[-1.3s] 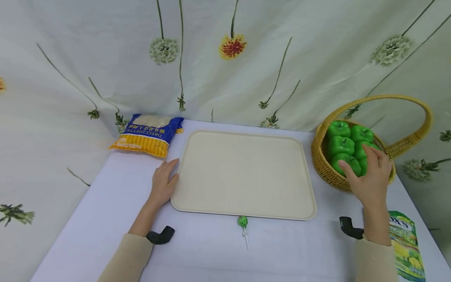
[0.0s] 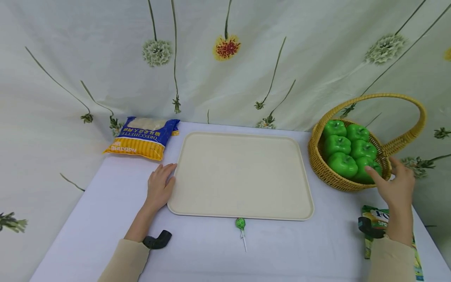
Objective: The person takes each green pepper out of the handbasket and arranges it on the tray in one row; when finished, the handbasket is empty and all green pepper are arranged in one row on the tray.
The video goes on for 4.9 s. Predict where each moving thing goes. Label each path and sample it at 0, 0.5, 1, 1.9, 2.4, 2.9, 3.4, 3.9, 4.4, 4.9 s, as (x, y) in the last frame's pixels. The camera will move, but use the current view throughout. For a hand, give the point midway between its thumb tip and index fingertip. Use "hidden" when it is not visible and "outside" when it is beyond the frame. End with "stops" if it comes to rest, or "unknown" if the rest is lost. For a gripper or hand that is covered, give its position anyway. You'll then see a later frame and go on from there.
green bell pepper: (366, 170) (366, 170) (367, 170) (377, 162) (368, 151) (293, 145) (217, 145) (186, 148) (184, 150) (181, 151)
right hand: (372, 162) (369, 162) (363, 164) (376, 158) (364, 146) (285, 140) (208, 141) (177, 144) (172, 147) (173, 149)

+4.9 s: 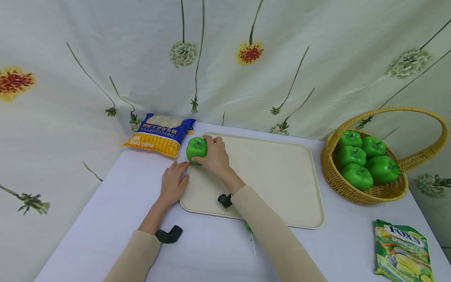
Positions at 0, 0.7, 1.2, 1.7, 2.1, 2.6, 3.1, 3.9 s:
right hand: (189, 148) (204, 147) (261, 155) (328, 158) (368, 163) (358, 167) (356, 168) (352, 169)

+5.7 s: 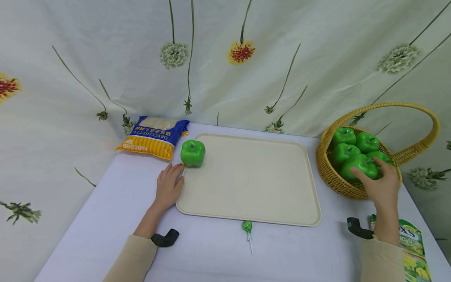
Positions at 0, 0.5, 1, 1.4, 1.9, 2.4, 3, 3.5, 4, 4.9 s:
green bell pepper: (359, 168) (365, 164) (339, 160) (286, 155) (233, 151) (218, 152) (216, 155) stops
right hand: (355, 162) (359, 157) (329, 155) (276, 150) (222, 148) (207, 148) (206, 153) (205, 154) (206, 152) (280, 153)

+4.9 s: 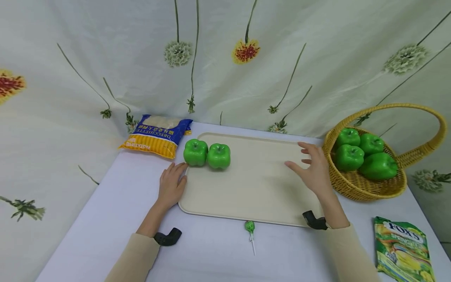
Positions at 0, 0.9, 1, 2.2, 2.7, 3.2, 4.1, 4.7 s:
green bell pepper: (349, 157) (349, 157) (349, 157) (350, 156) (349, 156) (350, 155) (371, 153) (346, 154)
right hand: (283, 153) (353, 148) (352, 149) (343, 151) (342, 154) (343, 151) (364, 149) (340, 151)

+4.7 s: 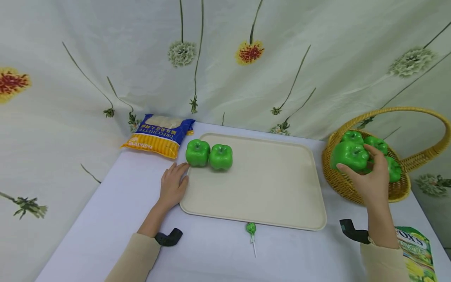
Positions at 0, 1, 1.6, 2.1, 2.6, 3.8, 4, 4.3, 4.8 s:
green bell pepper: (350, 157) (263, 153) (247, 159) stops
right hand: (344, 153) (255, 151) (238, 156) (237, 155) (235, 157) (268, 158) (286, 159) (325, 157) (385, 157)

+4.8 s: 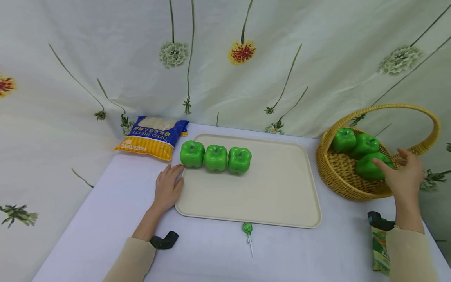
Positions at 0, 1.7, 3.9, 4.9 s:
green bell pepper: (373, 166) (373, 166) (366, 152) (277, 158)
right hand: (377, 154) (371, 163) (360, 151) (269, 156)

